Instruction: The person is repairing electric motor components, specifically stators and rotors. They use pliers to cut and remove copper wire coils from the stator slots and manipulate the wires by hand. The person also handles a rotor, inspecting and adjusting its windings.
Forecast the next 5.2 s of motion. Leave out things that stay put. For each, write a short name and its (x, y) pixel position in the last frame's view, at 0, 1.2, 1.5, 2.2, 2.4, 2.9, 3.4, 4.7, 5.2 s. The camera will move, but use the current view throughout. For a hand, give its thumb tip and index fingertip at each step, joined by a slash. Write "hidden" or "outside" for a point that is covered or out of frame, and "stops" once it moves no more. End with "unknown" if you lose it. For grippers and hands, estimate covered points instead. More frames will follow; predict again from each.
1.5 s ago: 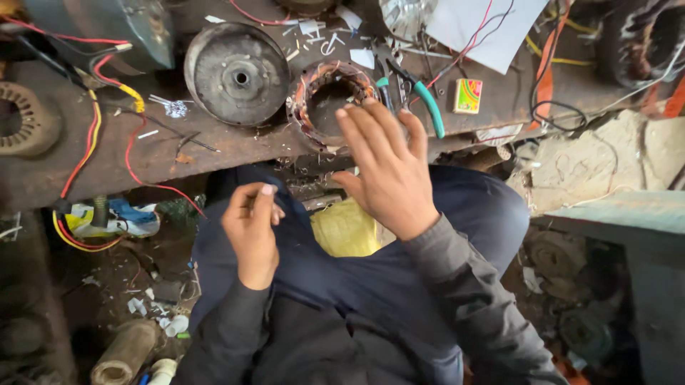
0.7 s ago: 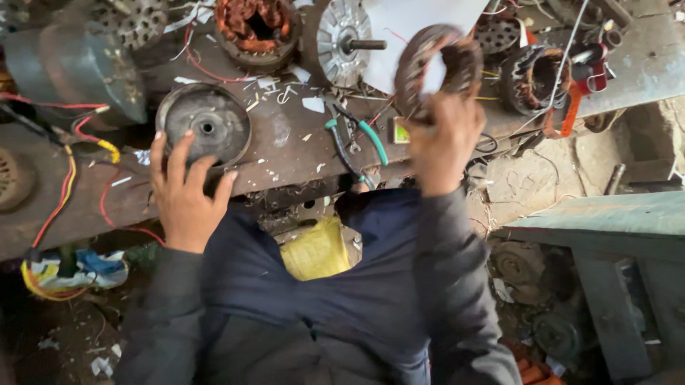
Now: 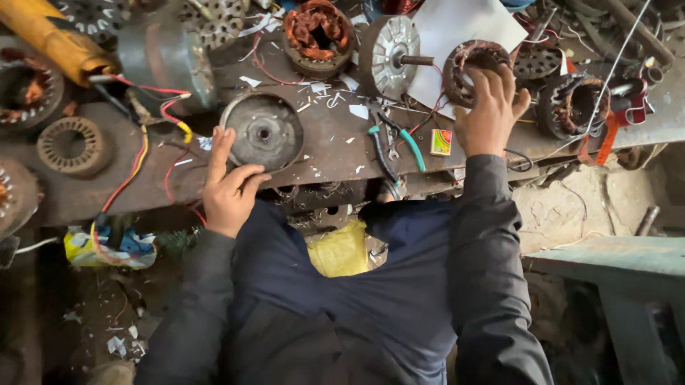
round metal motor end cover: (262, 133) (394, 244) (395, 248) (425, 276) (410, 260) (330, 206) (293, 235) (276, 183) (262, 190)
rotor with shaft in metal end housing: (390, 58) (390, 58) (390, 58) (390, 58) (390, 58) (390, 58) (385, 43) (434, 89) (465, 50)
left hand: (266, 172)/(257, 167) (348, 292)/(330, 223) (366, 323)/(351, 217) (340, 318)/(378, 258) (325, 296)/(370, 246) (259, 240)/(324, 187) (225, 261)/(285, 223) (222, 204)/(261, 165) (214, 219)/(248, 182)
right hand: (456, 108)/(471, 71) (423, 254)/(418, 205) (421, 240)/(400, 207) (411, 281)/(432, 216) (401, 274)/(433, 214) (400, 223)/(394, 199) (409, 58)/(414, 56) (424, 125)/(425, 116) (434, 87)/(439, 81)

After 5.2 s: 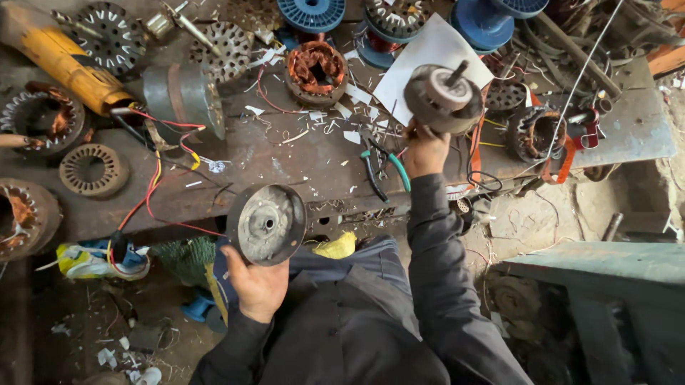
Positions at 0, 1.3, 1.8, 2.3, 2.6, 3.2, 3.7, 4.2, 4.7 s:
round metal motor end cover: (267, 224) (319, 231) (366, 242) (379, 261) (370, 273) (368, 270) (407, 196) (396, 186) (370, 202)
rotor with shaft in metal end housing: (443, 98) (363, 259) (390, 305) (416, 327) (421, 329) (434, 299) (413, 239) (414, 222) (386, 243)
left hand: (222, 250)/(252, 215) (284, 280)/(304, 206) (267, 201)/(265, 165) (304, 274)/(308, 220) (336, 368)/(335, 231) (337, 350)/(354, 230) (314, 214)/(376, 204) (357, 212)/(381, 193) (323, 218)/(377, 222)
right hand: (419, 126)/(423, 121) (378, 276)/(383, 265) (394, 265)/(392, 235) (387, 260)/(382, 234) (381, 274)/(374, 252) (383, 287)/(375, 277) (423, 284)/(454, 266) (406, 296)/(398, 305) (410, 284)/(433, 257)

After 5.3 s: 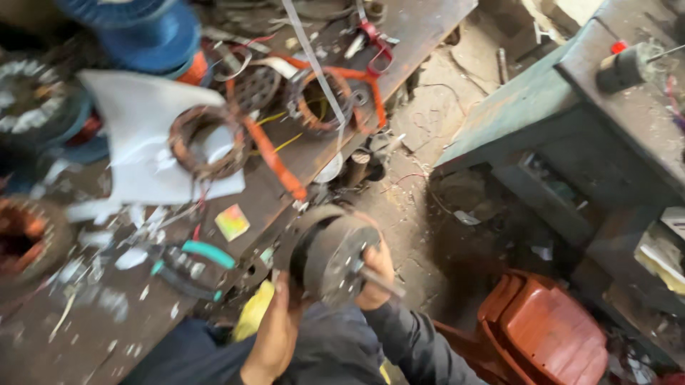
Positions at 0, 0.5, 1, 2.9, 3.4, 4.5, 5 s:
round metal motor end cover: (305, 244) hidden hidden (417, 21) stops
rotor with shaft in metal end housing: (342, 260) outside outside (442, 3) stops
copper-wound fan stator with shaft: hidden outside outside outside (324, 206) outside outside
left hand: (277, 286)/(304, 264) (328, 189)/(331, 187) (354, 126)/(352, 130) unknown
right hand: (374, 250)/(359, 218) (449, 4)/(452, 8) outside outside (365, 158)/(365, 151) outside outside

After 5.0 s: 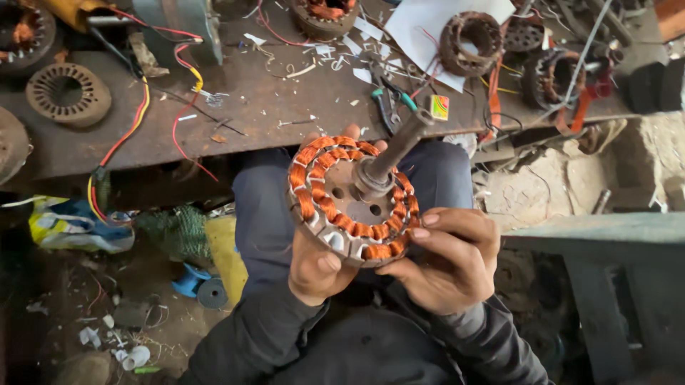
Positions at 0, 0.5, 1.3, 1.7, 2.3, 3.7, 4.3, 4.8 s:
copper-wound fan stator with shaft: (353, 200) (338, 94) (296, 147) (317, 243) (340, 247) (261, 98) (252, 89) (271, 91)
teal-handled cutting pliers: (390, 96) (390, 96) (390, 96) (386, 103) (376, 119) (395, 74) (381, 112) (332, 124)
left hand: (335, 261)/(346, 161) (369, 199)/(372, 127) (257, 191)/(287, 112) (262, 318)/(295, 172) (272, 319)/(321, 179) (309, 154)/(209, 66) (291, 128)/(183, 74) (282, 129)/(223, 81)
right hand: (374, 263)/(420, 231) (387, 118)/(415, 93) (387, 58)/(386, 72) (348, 108)/(361, 92) (400, 185)/(399, 137) (388, 93)/(399, 72) (396, 92)/(383, 122) (337, 125)/(325, 127)

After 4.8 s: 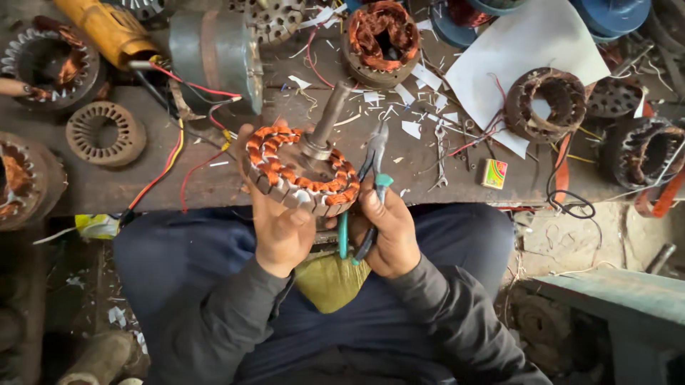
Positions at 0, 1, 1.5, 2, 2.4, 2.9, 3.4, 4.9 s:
copper-wound fan stator with shaft: (302, 168) (360, 183) (306, 201) (280, 159) (278, 160) (281, 165) (293, 170) (296, 175)
teal-handled cutting pliers: (367, 192) (442, 178) (433, 185) (413, 192) (356, 234) (367, 219) (365, 218) (375, 216)
left hand: (307, 218)/(248, 130) (313, 175)/(339, 158) (277, 161)/(310, 166) (232, 158)/(271, 141) (240, 161)/(242, 141) (244, 161)/(243, 146) (273, 174)/(252, 158) (285, 171)/(261, 161)
right hand: (373, 195)/(358, 190) (418, 200)/(425, 195) (401, 209)/(414, 201) (384, 210)/(398, 180) (364, 268)/(362, 232) (389, 264)/(382, 222) (387, 261)/(379, 222) (386, 215)/(387, 196)

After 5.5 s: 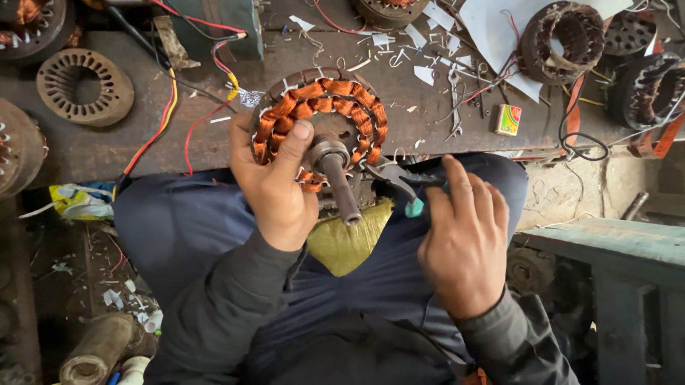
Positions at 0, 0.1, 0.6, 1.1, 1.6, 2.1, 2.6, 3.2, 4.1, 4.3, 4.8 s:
copper-wound fan stator with shaft: (320, 128) (321, 131) (329, 139) (335, 139) (327, 133) (323, 130) (305, 129) (299, 126) (298, 126) (301, 130) (309, 130)
teal-handled cutting pliers: (406, 184) (403, 184) (415, 192) (411, 177) (402, 184) (394, 185) (387, 177) (384, 175) (381, 173) (384, 179) (399, 180)
left hand: (302, 128)/(277, 116) (304, 132)/(277, 118) (309, 138)/(291, 127) (322, 143)/(295, 134) (312, 122)/(300, 112) (304, 121)/(281, 106) (288, 126)/(263, 125) (285, 128)/(257, 129) (281, 132)/(255, 130) (278, 131)/(257, 117) (280, 127)/(272, 107)
right hand: (439, 220)/(434, 187) (436, 222)/(431, 188) (448, 218)/(434, 192) (416, 180)/(427, 152) (396, 185)/(389, 165) (392, 195)/(392, 181) (405, 201)/(398, 174) (399, 214)/(399, 176) (405, 199)/(410, 180) (411, 201)/(413, 174) (426, 199)/(413, 174)

